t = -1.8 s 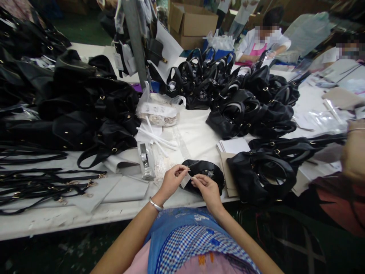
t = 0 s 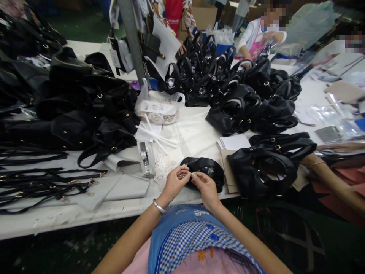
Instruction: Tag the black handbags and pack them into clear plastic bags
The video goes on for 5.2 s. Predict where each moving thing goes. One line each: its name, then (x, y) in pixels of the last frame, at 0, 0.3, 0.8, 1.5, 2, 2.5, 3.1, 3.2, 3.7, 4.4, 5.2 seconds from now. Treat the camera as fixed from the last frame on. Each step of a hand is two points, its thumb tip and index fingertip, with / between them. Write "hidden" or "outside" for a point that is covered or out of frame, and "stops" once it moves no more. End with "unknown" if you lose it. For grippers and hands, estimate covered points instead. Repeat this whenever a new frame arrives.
small black handbag: (204, 173) (204, 173) (207, 173) (215, 176) (215, 176) (215, 175) (215, 174) (216, 174) (218, 176) (212, 177) (214, 180)
white paper hang tag: (187, 177) (187, 176) (180, 170) (179, 178) (189, 188) (205, 181) (209, 184) (209, 184) (207, 177) (206, 175) (203, 175)
left hand: (191, 174)/(189, 170) (191, 175)/(191, 170) (186, 167)/(185, 164) (183, 174)/(184, 166) (185, 177)/(184, 181) (197, 174)/(197, 173) (208, 181)/(204, 179) (209, 181)/(204, 179) (206, 177)/(200, 176) (206, 175)/(202, 178) (202, 159)/(206, 157)
right hand: (193, 175)/(193, 173) (193, 174)/(192, 172) (214, 187)/(211, 180) (210, 188)/(208, 185) (209, 191)/(208, 186) (211, 193)/(208, 187) (217, 193)/(208, 185) (216, 194)/(208, 186) (221, 195)/(211, 185) (212, 190)/(206, 178) (203, 192)/(204, 177)

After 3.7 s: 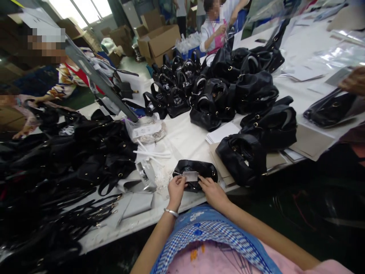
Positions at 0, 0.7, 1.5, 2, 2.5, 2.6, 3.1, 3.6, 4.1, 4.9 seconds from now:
left hand: (187, 177)/(185, 178) (193, 175)/(191, 178) (181, 162)/(185, 159) (192, 167)/(195, 164) (193, 170)/(194, 169) (192, 170)/(194, 168) (192, 173)/(194, 168) (191, 169)/(193, 167) (192, 179)/(202, 161) (194, 171)/(199, 166)
right hand: (208, 190)/(197, 183) (199, 188)/(193, 178) (193, 191)/(191, 177) (191, 191)/(191, 177) unknown

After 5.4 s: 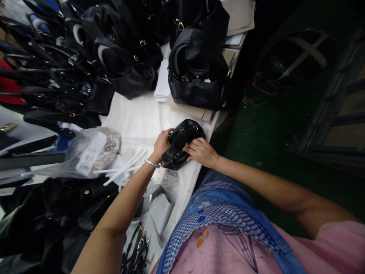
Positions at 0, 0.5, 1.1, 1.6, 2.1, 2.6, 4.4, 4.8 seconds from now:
small black handbag: (182, 144) (185, 144) (193, 148) (198, 150) (196, 150) (197, 150) (178, 143) (175, 144)
left hand: (174, 141)/(174, 131) (176, 144)/(175, 132) (174, 145)/(173, 141) (173, 145)/(175, 142) (171, 147)/(174, 143) (171, 149)/(172, 143) (159, 142)/(163, 136) (152, 146)/(164, 144)
right hand: (186, 160)/(181, 148) (184, 154)/(182, 149) (185, 146)/(185, 148) (185, 146)/(186, 145) (183, 144)/(187, 146) (185, 146)/(188, 146) (175, 133)/(178, 123) (171, 128)/(168, 127)

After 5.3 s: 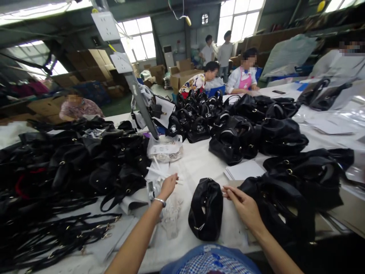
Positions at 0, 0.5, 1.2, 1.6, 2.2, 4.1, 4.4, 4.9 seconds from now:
small black handbag: (206, 209) (206, 209) (206, 209) (207, 209) (205, 206) (209, 207) (209, 207) (212, 202)
white foam strip: hidden (166, 178) (252, 225) (248, 259) (220, 244) (209, 217) (205, 216) (217, 214)
left hand: (176, 177)/(178, 180) (166, 180)/(169, 180) (204, 189)/(204, 185) (205, 197)/(207, 183) (211, 195)/(208, 192) (216, 192)/(211, 192) (214, 189)/(210, 188) (215, 190)/(213, 188)
right hand: (228, 191)/(224, 187) (236, 205)/(230, 200) (250, 223)/(239, 220) (242, 249)/(234, 255) (218, 230)/(215, 232) (213, 191)/(215, 199) (213, 192)/(213, 199) (214, 187)/(214, 197)

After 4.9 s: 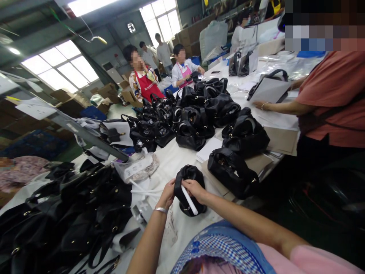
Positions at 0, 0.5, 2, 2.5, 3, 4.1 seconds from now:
small black handbag: (190, 190) (190, 189) (182, 205) (184, 205) (177, 197) (181, 192)
white foam strip: (189, 200) (191, 201) (196, 203) (198, 208) (194, 209) (189, 206)
left hand: (183, 181)/(183, 179) (182, 178)/(184, 170) (179, 184)/(180, 182) (179, 184)/(181, 176) (171, 186)/(175, 182) (185, 195)/(182, 187)
right hand: (180, 180)/(184, 187) (182, 183)/(184, 185) (178, 189)/(183, 191) (178, 190)/(179, 186) (178, 185)/(179, 184) (186, 192)/(185, 190)

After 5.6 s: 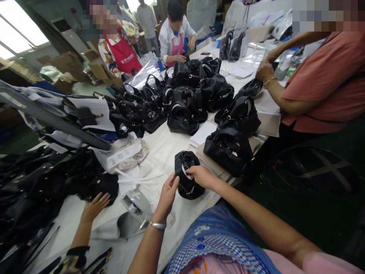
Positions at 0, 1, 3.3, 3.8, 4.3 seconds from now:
small black handbag: (189, 175) (188, 174) (187, 176) (186, 171) (180, 176)
white foam strip: (186, 172) (190, 177) (185, 184) hidden hidden
right hand: (191, 174)/(183, 176) (195, 171)/(188, 169) (199, 168)/(196, 162) (186, 159)/(190, 151) (185, 164)/(181, 165)

